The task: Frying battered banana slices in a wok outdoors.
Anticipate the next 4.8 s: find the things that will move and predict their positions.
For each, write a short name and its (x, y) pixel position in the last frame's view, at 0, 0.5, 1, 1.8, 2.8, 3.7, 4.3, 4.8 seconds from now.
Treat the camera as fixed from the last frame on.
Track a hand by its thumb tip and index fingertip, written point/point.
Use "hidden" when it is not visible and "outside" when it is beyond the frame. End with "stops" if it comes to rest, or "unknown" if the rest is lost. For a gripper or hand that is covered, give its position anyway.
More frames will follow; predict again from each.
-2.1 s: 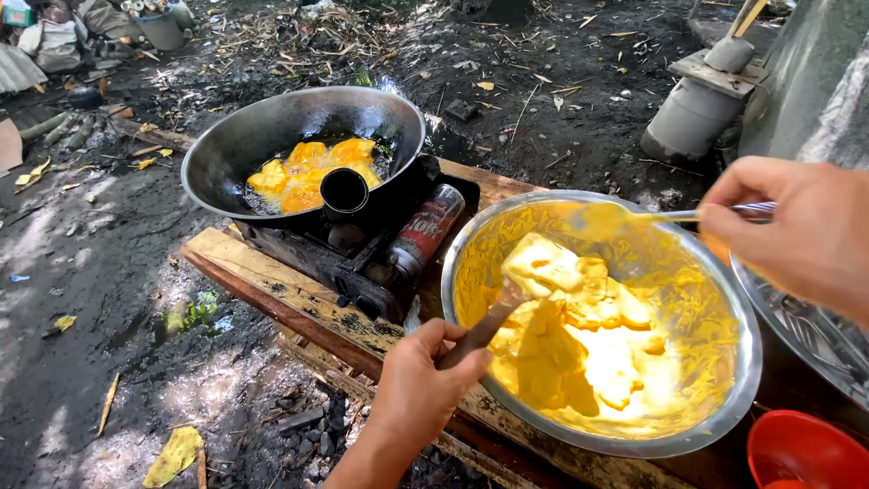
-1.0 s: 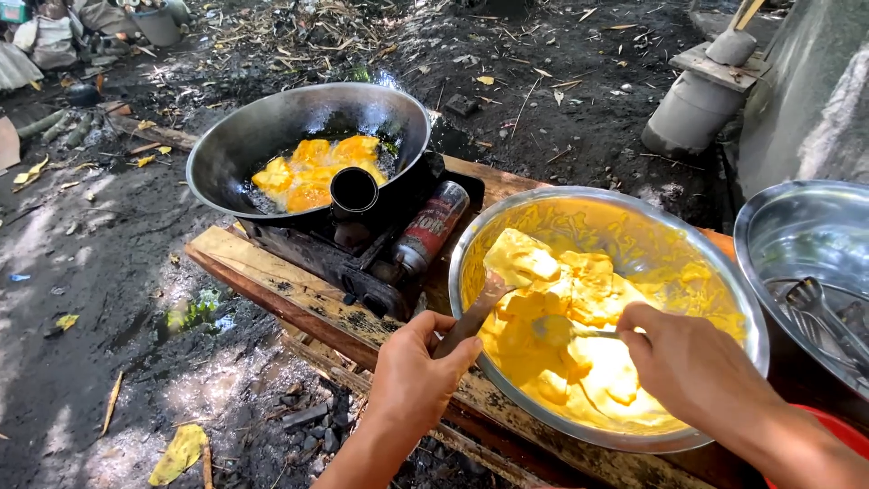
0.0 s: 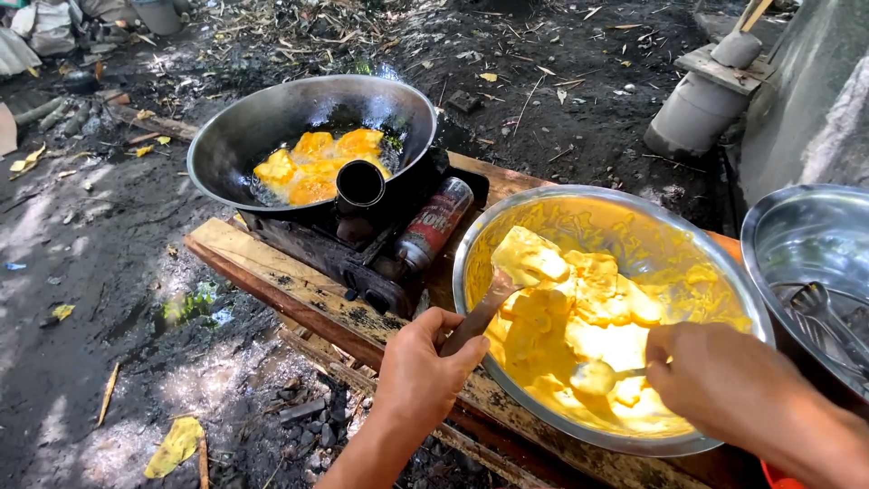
wooden spatula: (492, 300) (488, 299) (484, 297) (484, 300) (534, 302) (531, 307) (522, 303) (522, 312)
metal spoon: (638, 372) (618, 373) (600, 337) (613, 377) (701, 214) (696, 199) (668, 229) (659, 252)
clump of battered banana slices: (531, 258) (527, 256) (522, 254) (522, 257) (589, 258) (587, 267) (577, 264) (576, 275)
left hand: (483, 342)/(469, 334) (480, 341)/(466, 336) (477, 338)/(464, 336) (476, 343)/(462, 334) (504, 359)/(493, 343) (498, 362)/(491, 349) (492, 362)/(485, 348) (493, 368)/(485, 356)
right hand: (657, 361)/(661, 367) (641, 365)/(652, 374) (617, 344)/(618, 336) (642, 374)/(641, 380) (741, 213)/(737, 208) (738, 203)/(726, 199) (707, 238)/(700, 235) (692, 247)/(685, 250)

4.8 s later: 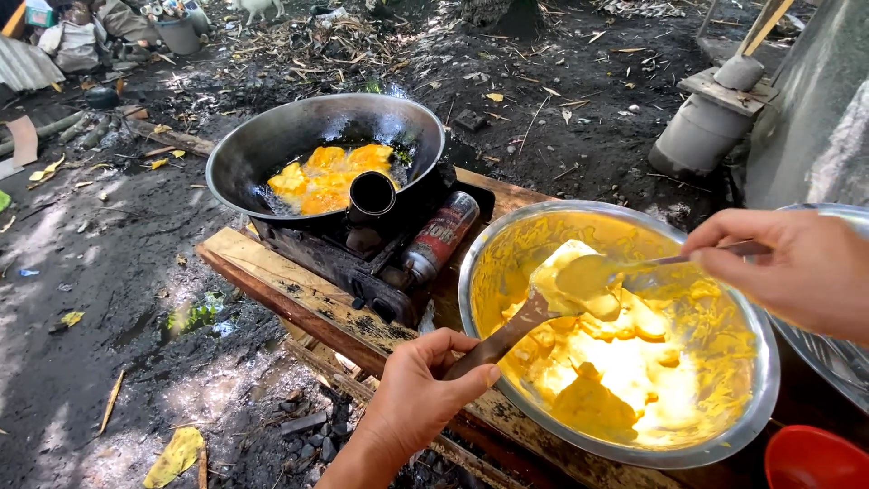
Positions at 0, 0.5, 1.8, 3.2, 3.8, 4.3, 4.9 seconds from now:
wooden spatula: (524, 318) (513, 323) (518, 360) (525, 357) (528, 349) (525, 345) (526, 333)
metal spoon: (659, 262) (677, 226) (715, 322) (701, 345) (703, 291) (662, 324) (696, 299)
clump of battered banana slices: (577, 283) (569, 289) (577, 343) (581, 340) (581, 332) (578, 329) (575, 309)
left hand: (496, 372)/(488, 361) (481, 375)/(477, 357) (483, 400)/(479, 386) (491, 401)/(486, 390) (494, 394)/(487, 382) (493, 392)/(488, 379) (496, 376)/(489, 365)
right hand: (691, 257)/(684, 261) (720, 229)/(711, 226) (763, 331)/(759, 326) (725, 353)/(729, 345) (749, 306)/(736, 293) (696, 337)/(694, 325) (754, 311)/(736, 307)

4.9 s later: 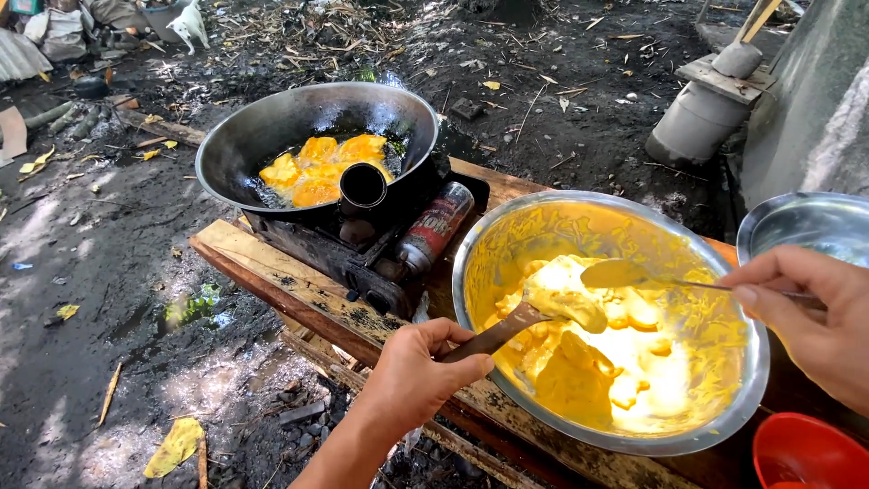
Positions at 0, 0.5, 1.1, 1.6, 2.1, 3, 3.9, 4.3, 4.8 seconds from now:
wooden spatula: (517, 321) (515, 312) (512, 308) (512, 314) (488, 304) (491, 298) (536, 304) (536, 310) (540, 317)
metal spoon: (686, 284) (661, 293) (635, 264) (631, 282) (672, 401) (644, 294) (658, 238) (699, 257) (659, 262)
clump of battered banana slices: (566, 296) (564, 272) (558, 265) (556, 275) (527, 261) (532, 254) (589, 264) (595, 267) (597, 282)
left hand: (487, 364)/(481, 353) (492, 355)/(483, 346) (490, 355)/(483, 345) (486, 364)/(478, 355) (474, 351)/(466, 341) (477, 345)/(469, 336) (508, 358)/(499, 349) (509, 362)/(500, 352) (511, 367)/(501, 353)
right hand: (743, 294)/(725, 290) (711, 308)/(701, 294) (689, 282)/(678, 269) (668, 293)/(668, 281) (694, 399)/(693, 410) (677, 298)/(666, 306) (709, 248)/(694, 240) (748, 262)/(730, 263) (698, 267)/(690, 262)

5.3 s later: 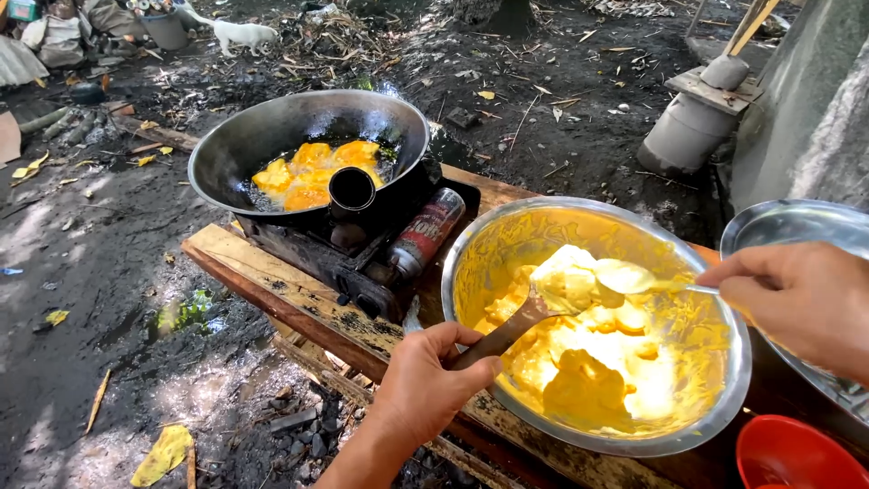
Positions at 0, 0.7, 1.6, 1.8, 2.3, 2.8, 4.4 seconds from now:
wooden spatula: (524, 316) (525, 312) (510, 303) (515, 310) (515, 323) (520, 342) (521, 364)
metal spoon: (679, 287) (712, 287) (659, 231) (645, 252) (642, 260) (668, 369) (608, 434)
metal tongs: (817, 339) (817, 339) (817, 339) (817, 339) (817, 339) (817, 339) (614, 109)
clump of battered banana slices: (573, 281) (574, 274) (553, 259) (559, 274) (560, 287) (572, 315) (543, 357)
left hand: (498, 364)/(489, 355) (499, 357)/(490, 351) (482, 352)/(476, 344) (485, 360)/(478, 350) (486, 369)/(476, 359) (500, 376)/(486, 356) (395, 343)/(379, 306)
right hand: (726, 300)/(712, 296) (765, 297)/(736, 291) (707, 242)/(696, 236) (707, 254)/(683, 247) (696, 272)/(682, 267) (685, 372)/(683, 377) (679, 140)/(675, 126)

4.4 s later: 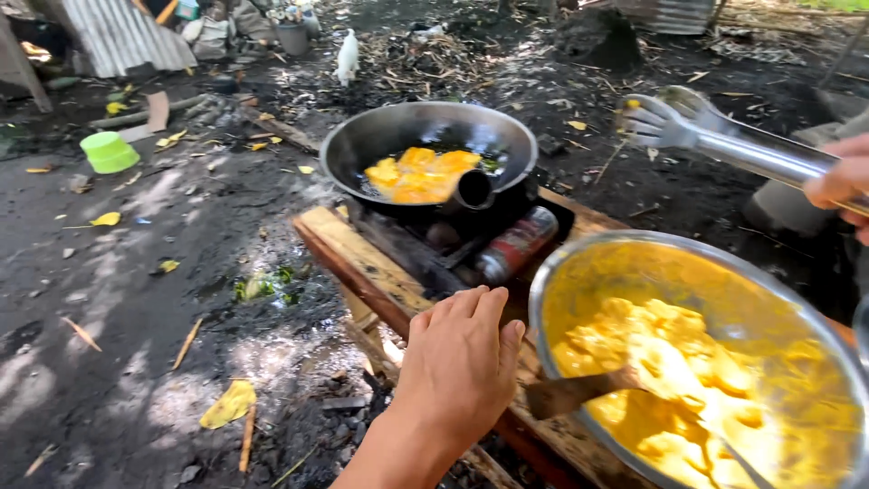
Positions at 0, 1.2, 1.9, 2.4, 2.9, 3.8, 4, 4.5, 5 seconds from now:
metal tongs: (754, 149) (325, 141) (319, 147) (312, 133) (290, 135) (332, 128) (364, 133) (377, 145) (367, 143)
golden banana fritter: (383, 174) (383, 174) (395, 177) (391, 173) (375, 170) (394, 157) (405, 162) (404, 167) (392, 185)
left hand: (517, 328)/(502, 293) (303, 208)/(285, 173) (237, 160)/(245, 121) (248, 157)/(252, 122) (250, 151)/(255, 118) (246, 152)/(254, 117) (246, 152)/(257, 119) (261, 160)/(276, 125) (266, 165)/(283, 129)
right hand: (817, 192)/(813, 178) (364, 158)/(388, 152) (337, 165)/(372, 157) (338, 158)/(363, 166) (322, 156)/(342, 163) (352, 144)/(372, 154) (388, 144)/(408, 149) (406, 141)/(413, 159) (393, 137)/(405, 157)

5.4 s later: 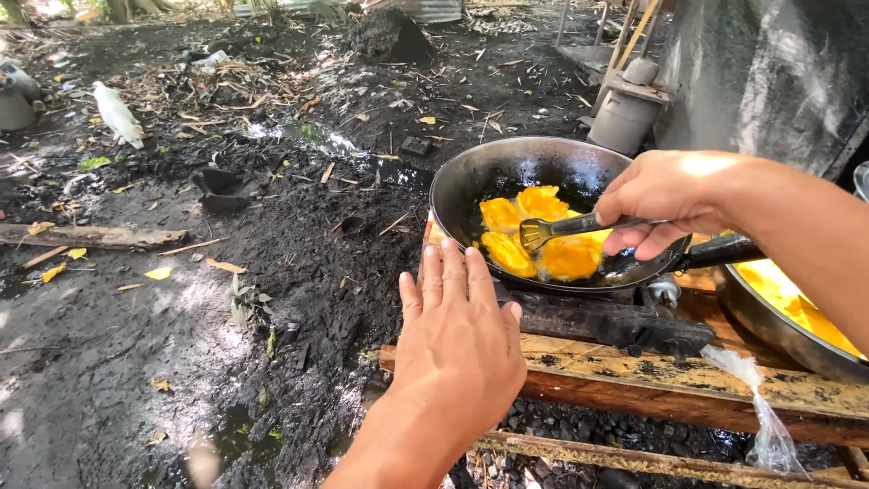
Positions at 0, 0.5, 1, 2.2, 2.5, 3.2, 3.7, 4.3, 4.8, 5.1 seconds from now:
metal tongs: (592, 223) (640, 195) (710, 177) (662, 162) (649, 175) (626, 157) (640, 162) (674, 178) stops
golden banana fritter: (508, 253) (497, 237) (497, 237) (497, 237) (497, 237) hidden hidden hidden hidden hidden
left hand: (510, 307)/(465, 249) (517, 302)/(472, 244) (595, 304)/(541, 247) (682, 269)/(606, 233) (687, 277)/(612, 240) (735, 250)/(660, 235) (742, 247)/(667, 230) (742, 253)/(664, 230) (742, 255)/(673, 230) (732, 251)/(665, 223)
right hand: (602, 216)/(598, 224) (667, 195)/(667, 183) (776, 165)/(724, 156) (716, 154)/(671, 144) (703, 159)/(662, 149) (672, 146)/(636, 136) (678, 157)/(645, 146) (713, 172)/(671, 159) (718, 175)/(674, 167) (710, 177)/(672, 163)

